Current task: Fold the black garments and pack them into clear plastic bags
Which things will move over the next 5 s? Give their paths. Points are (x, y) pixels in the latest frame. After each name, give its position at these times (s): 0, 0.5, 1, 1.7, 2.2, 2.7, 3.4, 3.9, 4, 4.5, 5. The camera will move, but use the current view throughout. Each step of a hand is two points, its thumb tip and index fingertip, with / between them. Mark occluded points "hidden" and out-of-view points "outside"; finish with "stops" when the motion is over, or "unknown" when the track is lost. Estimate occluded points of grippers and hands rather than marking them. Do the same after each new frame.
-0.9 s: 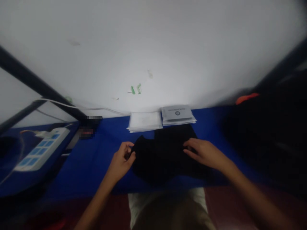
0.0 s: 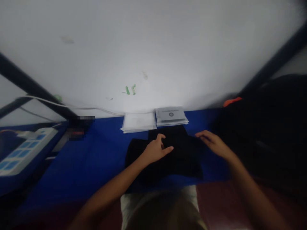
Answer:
black garment: (181, 147) (171, 138) (172, 144) (168, 144) (168, 146) (163, 145) (160, 143) (155, 140) (154, 141) (157, 145) (158, 148)
clear plastic bag with logo: (139, 121) (139, 121) (140, 121) (144, 143) (148, 140) (149, 136) (150, 138) (150, 139) (151, 140) (156, 145) (158, 147)
left hand: (172, 148)/(166, 139) (163, 130)/(161, 122) (132, 128)/(135, 127) (154, 146)/(148, 150) (164, 150)/(155, 152) (155, 162)/(152, 159) (156, 158)/(158, 156) (158, 156)/(159, 156) (159, 157)/(162, 156) (149, 141)/(146, 131) (153, 137)/(153, 132)
right hand: (199, 138)/(194, 137) (179, 149)/(174, 145) (181, 151)/(176, 141) (173, 149)/(170, 139) (166, 156)/(164, 151) (161, 137)/(162, 134) (161, 136)/(160, 129) (156, 145)/(158, 126) (155, 145)/(159, 126) (162, 137)/(160, 135) unknown

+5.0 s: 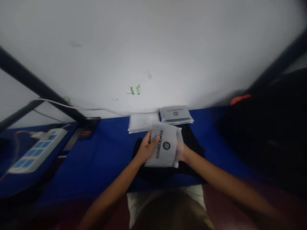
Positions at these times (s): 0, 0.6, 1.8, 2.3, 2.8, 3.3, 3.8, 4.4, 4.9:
black garment: (164, 147) (177, 134) (180, 138) (172, 133) (170, 133) (175, 113) stops
black garment: (168, 172) (168, 172) (168, 172) (168, 172) (168, 172) (168, 172) (168, 172) (168, 172) (170, 161)
clear plastic bag with logo: (164, 146) (176, 134) (178, 136) (171, 133) (169, 133) (174, 113) stops
left hand: (159, 136)/(158, 131) (170, 146)/(172, 149) (174, 146)/(171, 155) (164, 140)/(159, 149) (169, 141)/(167, 150) (172, 156)/(173, 144) unknown

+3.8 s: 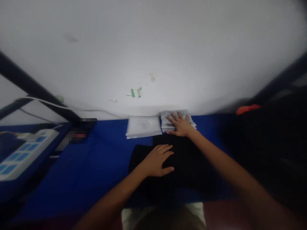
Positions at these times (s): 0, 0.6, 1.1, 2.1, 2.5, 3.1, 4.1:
black garment: (174, 162) (174, 162) (172, 177) (171, 171) (171, 162) (176, 167) (163, 176)
right hand: (166, 133)/(166, 117) (174, 152)/(170, 136) (205, 188)/(200, 182) (195, 149)/(195, 147) (192, 139)/(189, 135) (210, 156)/(207, 155) (187, 171)/(186, 166)

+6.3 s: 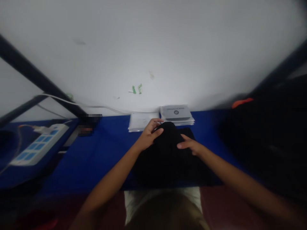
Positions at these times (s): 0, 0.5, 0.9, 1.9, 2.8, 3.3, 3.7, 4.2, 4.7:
black garment: (170, 139) (167, 143) (174, 146) (169, 146) (166, 146) (163, 143) (158, 141) (159, 143) (157, 146)
clear plastic bag with logo: (143, 121) (143, 121) (144, 120) (143, 151) (151, 139) (154, 138) (155, 141) (158, 143) (157, 146)
left hand: (164, 129)/(162, 121) (153, 127)/(151, 122) (139, 128)/(140, 128) (158, 145)/(150, 149) (159, 159)/(153, 160) (163, 160)/(159, 158) (168, 158)/(168, 157) (173, 162)/(175, 160) (170, 167)/(167, 168)
right hand: (177, 147)/(169, 138) (168, 151)/(166, 145) (177, 151)/(175, 141) (174, 155)/(171, 145) (165, 147)/(163, 140) (165, 138)/(167, 130) (158, 141)/(163, 129) (161, 138)/(159, 138) (159, 146)/(158, 146)

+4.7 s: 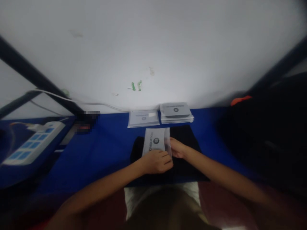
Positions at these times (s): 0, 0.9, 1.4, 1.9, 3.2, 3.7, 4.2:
black garment: (157, 143) (155, 139) (159, 140) (173, 111) (175, 109) stops
black garment: (177, 165) (177, 165) (177, 165) (177, 165) (168, 158) (168, 151) (168, 147)
clear plastic bag with logo: (157, 143) (154, 138) (159, 140) (172, 111) (175, 108) stops
left hand: (170, 163)/(167, 164) (157, 150)/(160, 150) (163, 153)/(166, 153) (165, 157)/(166, 152) (144, 182)/(145, 182) (144, 149)/(144, 145) (157, 135)/(158, 132)
right hand: (159, 144)/(158, 143) (165, 149)/(165, 151) (168, 141)/(164, 135) (179, 113)/(175, 109) (204, 183)/(194, 170) (199, 147)/(197, 144) (189, 133)/(186, 129)

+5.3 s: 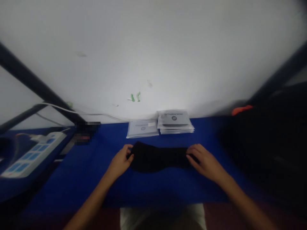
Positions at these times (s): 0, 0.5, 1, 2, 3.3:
black garment: (160, 157) (168, 158) (187, 156) (160, 144) (165, 146)
clear plastic bag with logo: (143, 128) (143, 128) (143, 128) (143, 127) (144, 148)
left hand: (133, 153)/(132, 147) (167, 152)/(167, 145) (177, 153)/(170, 143) (143, 137)/(145, 134) (159, 148)/(153, 155)
right hand: (189, 157)/(185, 154) (174, 150)/(172, 144) (204, 154)/(200, 148) (164, 152)/(161, 142) (169, 158)/(162, 147)

